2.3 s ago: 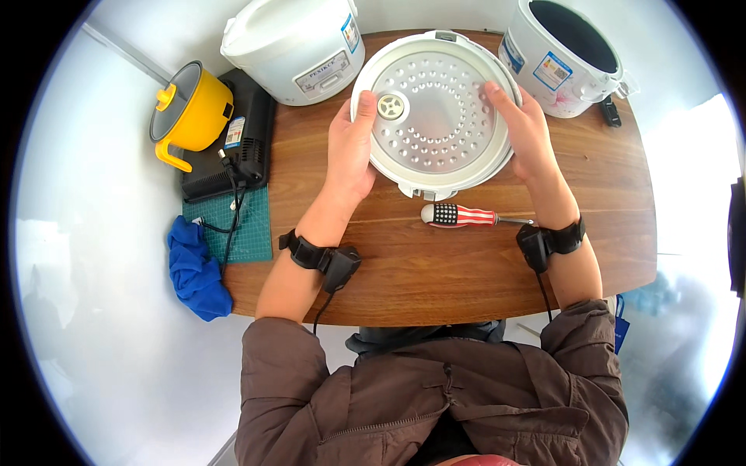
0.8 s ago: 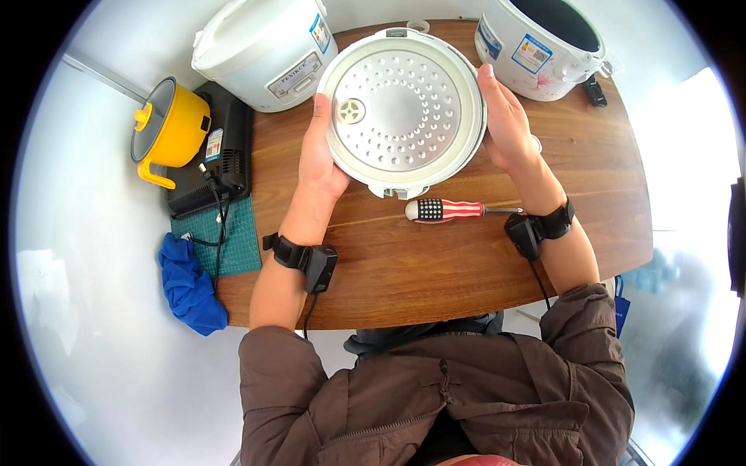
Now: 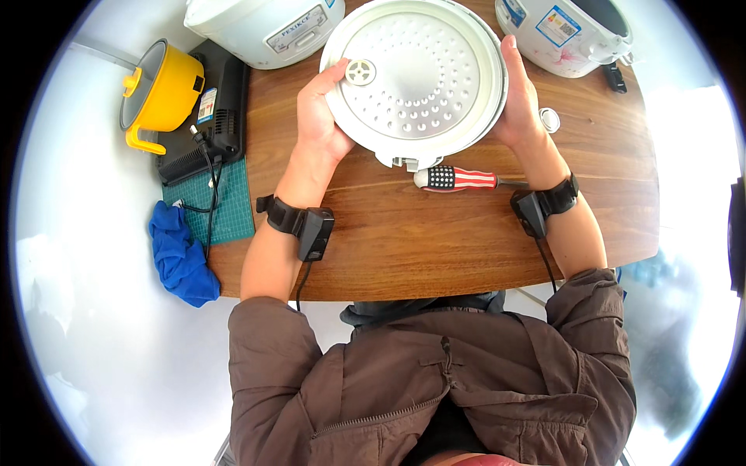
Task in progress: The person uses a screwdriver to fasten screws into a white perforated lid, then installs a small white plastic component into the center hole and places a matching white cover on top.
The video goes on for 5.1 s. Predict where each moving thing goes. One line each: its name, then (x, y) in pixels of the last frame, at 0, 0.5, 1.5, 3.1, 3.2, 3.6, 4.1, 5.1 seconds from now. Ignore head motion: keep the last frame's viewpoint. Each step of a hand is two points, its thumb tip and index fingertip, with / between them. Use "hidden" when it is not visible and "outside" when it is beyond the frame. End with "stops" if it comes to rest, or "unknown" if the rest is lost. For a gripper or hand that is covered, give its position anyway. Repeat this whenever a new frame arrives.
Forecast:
white rice cooker lid with dimpled metal plate: (413, 79) (405, 81) (395, 70) (400, 70) (401, 70) (399, 72) (399, 69) (407, 68)
left hand: (342, 62)/(365, 51) (328, 69)/(356, 55) (328, 65)/(351, 52) (339, 66)/(352, 49) (339, 65)/(352, 49) (336, 67)/(351, 50) (336, 64)/(348, 48) (324, 56)/(355, 43)
right hand: (507, 42)/(461, 42) (504, 43)/(456, 48) (477, 51)/(432, 55) (458, 69)/(440, 53) (457, 70)/(440, 53) (454, 75)/(438, 55) (456, 72)/(441, 55) (461, 69)/(448, 56)

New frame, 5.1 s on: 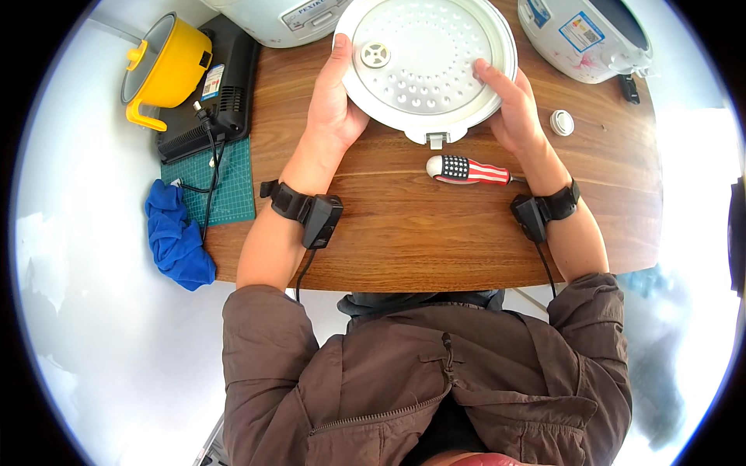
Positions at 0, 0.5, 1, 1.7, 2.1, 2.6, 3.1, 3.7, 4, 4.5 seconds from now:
white rice cooker lid with dimpled metal plate: (425, 56) (426, 58) (424, 56) (440, 53) (445, 56) (455, 66) (463, 72) (458, 74) (461, 71) (464, 81)
left hand: (341, 36)/(372, 27) (335, 41)/(362, 33) (342, 39)/(356, 40) (358, 44)/(358, 37) (358, 48)/(360, 41) (367, 53)/(365, 30) (379, 64)/(373, 34) (387, 53)/(380, 30) (394, 49)/(385, 25) (418, 62)/(404, 30)
right hand: (481, 62)/(467, 47) (484, 58)/(464, 49) (485, 55)/(470, 45) (514, 40)/(505, 23) (528, 37)/(509, 22) (511, 28)/(506, 15) (516, 27)/(513, 17) (518, 29)/(516, 22) (510, 27)/(511, 12) (489, 43)/(495, 24)

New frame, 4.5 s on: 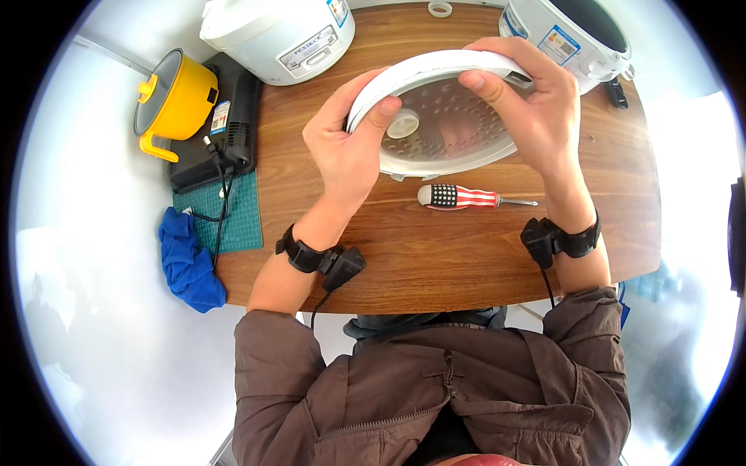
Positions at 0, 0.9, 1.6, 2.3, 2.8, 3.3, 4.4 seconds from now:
white rice cooker lid with dimpled metal plate: (442, 114) (447, 107) (454, 96) (377, 54) (374, 54) (371, 53) (384, 54)
left hand: (400, 101)/(386, 71) (376, 92)/(388, 63) (364, 81)/(396, 58) (266, 72)/(312, 42) (272, 77)/(314, 43) (273, 81)/(308, 52) (284, 80)/(318, 52)
right hand: (461, 77)/(468, 56) (483, 47)/(487, 40) (506, 29)/(494, 35) (445, 79)/(443, 50) (400, 127)/(414, 72) (392, 142)/(406, 79) (468, 70)/(445, 68)

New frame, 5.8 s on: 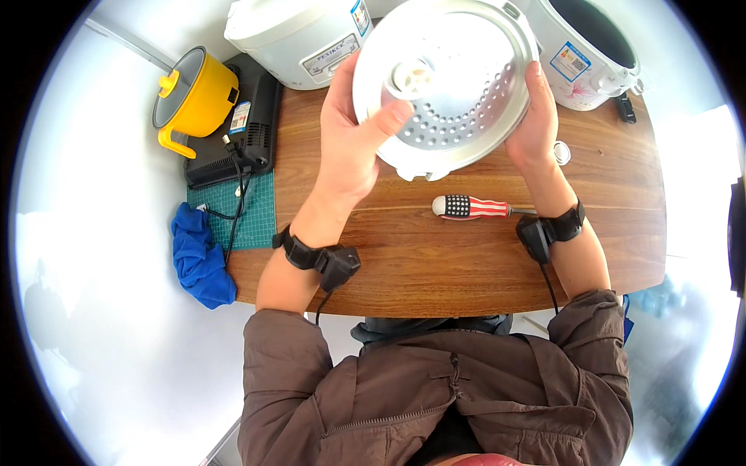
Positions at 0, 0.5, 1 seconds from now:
white rice cooker lid with dimpled metal plate: (445, 82) (470, 114) (465, 113)
left hand: (403, 106)/(382, 52) (466, 179)/(495, 177) (464, 181)/(491, 185)
right hand: (534, 63)/(504, 47) (562, 76)/(519, 51) (538, 61)/(497, 37)

